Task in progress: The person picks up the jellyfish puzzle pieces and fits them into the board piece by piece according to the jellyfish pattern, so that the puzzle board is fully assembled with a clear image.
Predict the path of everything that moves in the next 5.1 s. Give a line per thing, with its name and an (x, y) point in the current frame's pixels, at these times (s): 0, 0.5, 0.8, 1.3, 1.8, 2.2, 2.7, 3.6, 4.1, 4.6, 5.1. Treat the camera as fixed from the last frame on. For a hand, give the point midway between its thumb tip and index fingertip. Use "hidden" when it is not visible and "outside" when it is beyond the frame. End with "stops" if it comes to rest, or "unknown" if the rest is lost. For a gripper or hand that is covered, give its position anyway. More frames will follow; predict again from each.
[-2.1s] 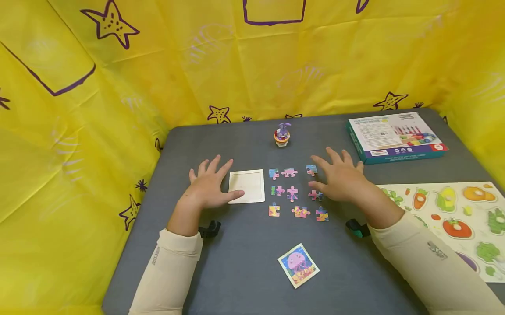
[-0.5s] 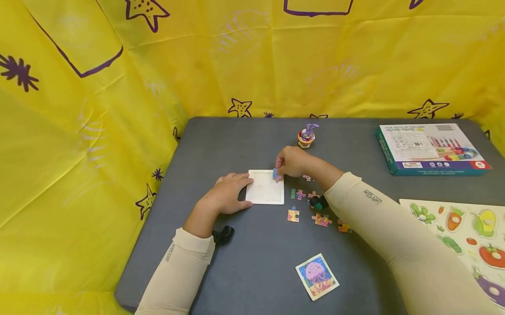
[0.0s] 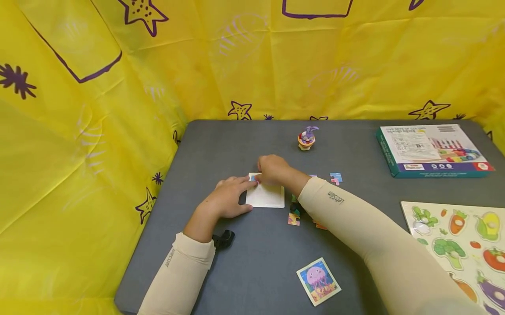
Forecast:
pink jellyfish head puzzle piece: (311, 179) (311, 179) (311, 179) (287, 176) (265, 179) stops
blue corner puzzle piece: (336, 178) (336, 178) (336, 178) (336, 178) (336, 178) (336, 178) (334, 176) (279, 181) stops
left hand: (252, 196) (253, 195) (256, 193) (257, 191) (257, 189) (259, 189) (260, 189) (270, 192) (271, 192) (272, 192) (255, 191)
right hand: (256, 177) (286, 166) (312, 178) (289, 175) (265, 178) (274, 172) (331, 175) (277, 177) (278, 176) (292, 188) (296, 193)

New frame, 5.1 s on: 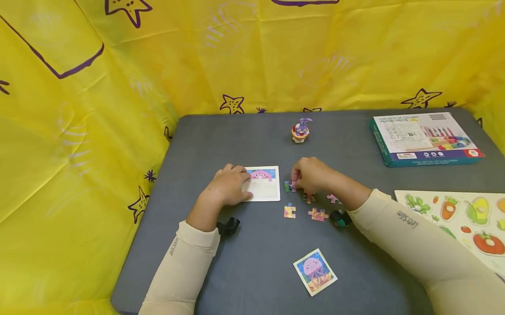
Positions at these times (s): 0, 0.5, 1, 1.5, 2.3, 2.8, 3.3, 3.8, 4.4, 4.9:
green and pink edge puzzle piece: (290, 186) (252, 182) (250, 182) (251, 181) (254, 180) (251, 183) stops
purple tentacle center puzzle piece: (309, 198) hidden hidden hidden (308, 194) (300, 188) (263, 185) stops
left hand: (249, 186) (244, 181) (244, 177) (245, 177) (256, 179) (250, 184) (250, 185) (251, 184) (255, 178) (264, 183)
right hand: (291, 187) (254, 182) (253, 181) (255, 181) (305, 193) (298, 186) (262, 181) (261, 178) (293, 172) (334, 198)

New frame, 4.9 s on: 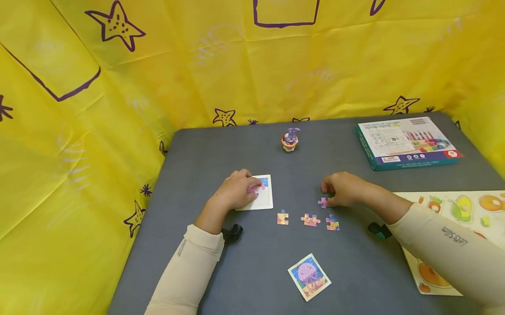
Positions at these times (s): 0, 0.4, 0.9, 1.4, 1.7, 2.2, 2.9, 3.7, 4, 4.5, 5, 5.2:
pink and dark blue edge puzzle piece: (324, 202) (321, 200) (296, 190) (261, 191) stops
yellow and orange corner puzzle piece: (282, 219) (282, 219) (282, 219) (282, 219) (282, 219) (282, 219) (280, 215) (242, 199) stops
left hand: (256, 191) (256, 191) (255, 190) (254, 188) (255, 187) (255, 186) (241, 201) (238, 200) (238, 198) (238, 197) (239, 199) (240, 200)
right hand: (324, 202) (321, 202) (294, 191) (258, 190) (262, 187) (274, 201) (276, 214) (241, 199) (243, 194) (258, 195) (308, 220) (305, 221)

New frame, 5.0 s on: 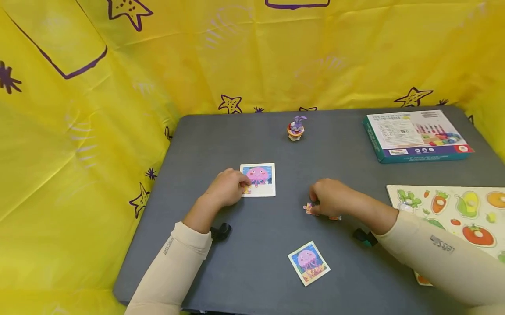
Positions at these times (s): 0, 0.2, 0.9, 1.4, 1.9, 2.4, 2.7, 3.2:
orange and pink edge puzzle piece: (312, 209) (309, 209) (256, 188) stops
blue, yellow and orange corner puzzle piece: (335, 218) (335, 218) (335, 218) (335, 218) (335, 218) (335, 218) (329, 210) (298, 205)
left hand: (244, 187) (244, 188) (244, 189) (247, 188) (248, 187) (262, 187) stops
right hand: (311, 210) (309, 210) (255, 188) (260, 186) (266, 185) (321, 208) (325, 214) (296, 202)

